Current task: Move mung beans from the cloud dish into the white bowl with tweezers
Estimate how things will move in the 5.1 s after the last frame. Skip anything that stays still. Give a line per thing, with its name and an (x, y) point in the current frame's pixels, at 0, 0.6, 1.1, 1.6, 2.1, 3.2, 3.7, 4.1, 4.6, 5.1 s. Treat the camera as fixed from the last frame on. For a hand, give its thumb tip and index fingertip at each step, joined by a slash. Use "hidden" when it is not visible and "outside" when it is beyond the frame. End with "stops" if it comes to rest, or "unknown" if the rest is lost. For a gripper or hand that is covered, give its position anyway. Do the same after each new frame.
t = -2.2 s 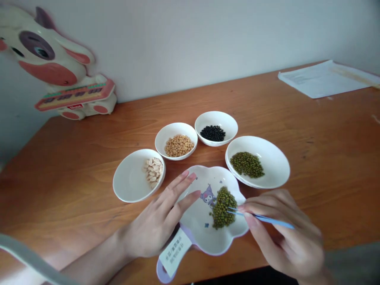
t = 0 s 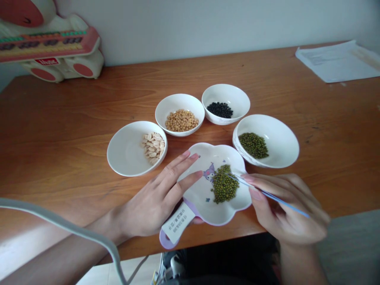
blue tweezers: (267, 194) (264, 193) (272, 194) (271, 196) (266, 196) (274, 200) (273, 198) (262, 192) (273, 195) (268, 192)
right hand: (249, 184)/(246, 177) (248, 184)/(243, 178) (252, 184)/(248, 180) (254, 186)/(247, 187) (249, 186)/(245, 186) (254, 189)/(247, 191) (253, 187)/(249, 188) (248, 184)/(242, 182) (253, 184)/(248, 183) (251, 183)/(247, 183)

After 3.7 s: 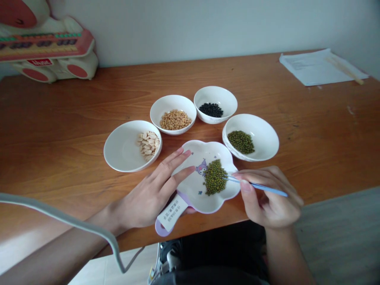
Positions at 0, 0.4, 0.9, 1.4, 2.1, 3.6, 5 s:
blue tweezers: (256, 186) (247, 182) (256, 183) (252, 181) (251, 183) (241, 169) (239, 163)
left hand: (191, 205)/(194, 168) (190, 205)/(197, 166) (191, 206)/(197, 168) (191, 206)/(195, 169) (192, 206)/(193, 160) unknown
right hand: (239, 178)/(236, 179) (235, 176)/(230, 174) (240, 176)/(235, 175) (238, 175)/(234, 175) (237, 179)/(233, 175) (232, 168)/(225, 160) (232, 164)/(225, 156)

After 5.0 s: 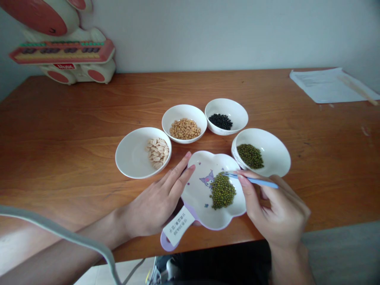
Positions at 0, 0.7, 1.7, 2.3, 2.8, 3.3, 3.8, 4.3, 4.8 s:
blue tweezers: (249, 180) (283, 196) (276, 195) (269, 193) (269, 197) (258, 186) (246, 183) (299, 196) (260, 189)
left hand: (191, 210)/(197, 165) (189, 208)/(196, 165) (194, 217)/(197, 164) (196, 223)/(196, 163) stops
right hand: (241, 179)/(235, 171) (260, 183)/(260, 176) (253, 190)/(259, 183) (251, 188)/(252, 185) (247, 191)/(246, 184) (244, 186)/(242, 177) (238, 186)/(236, 178) (273, 187)/(279, 178) (245, 188)/(246, 180)

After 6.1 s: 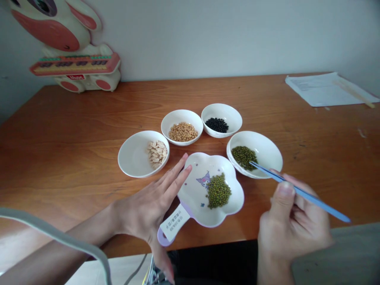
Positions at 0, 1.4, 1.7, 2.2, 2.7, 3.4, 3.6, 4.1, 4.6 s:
blue tweezers: (293, 188) (241, 192) (238, 189) (235, 189) (293, 196) (234, 192) (233, 192) (236, 191) (239, 194)
left hand: outside/(190, 165) (183, 227)/(195, 166) (182, 227)/(193, 164) unknown
right hand: (277, 184)/(280, 175) (233, 193)/(228, 186) (232, 191)/(227, 185) (229, 190)/(224, 183) (273, 190)/(277, 182) (228, 192)/(223, 186) (229, 192)/(222, 185) (229, 193)/(224, 187) (232, 193)/(227, 188)

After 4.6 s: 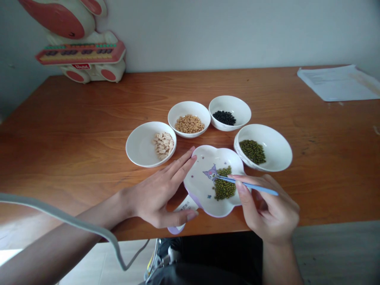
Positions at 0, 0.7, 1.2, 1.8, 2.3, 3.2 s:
blue tweezers: (246, 185) (247, 188) (239, 184) (238, 185) (241, 187) (290, 184)
right hand: (238, 185)/(234, 179) (238, 185)/(235, 178) (232, 183)/(228, 176) (231, 184)/(227, 177) (234, 185)/(231, 179) (268, 181)/(275, 171)

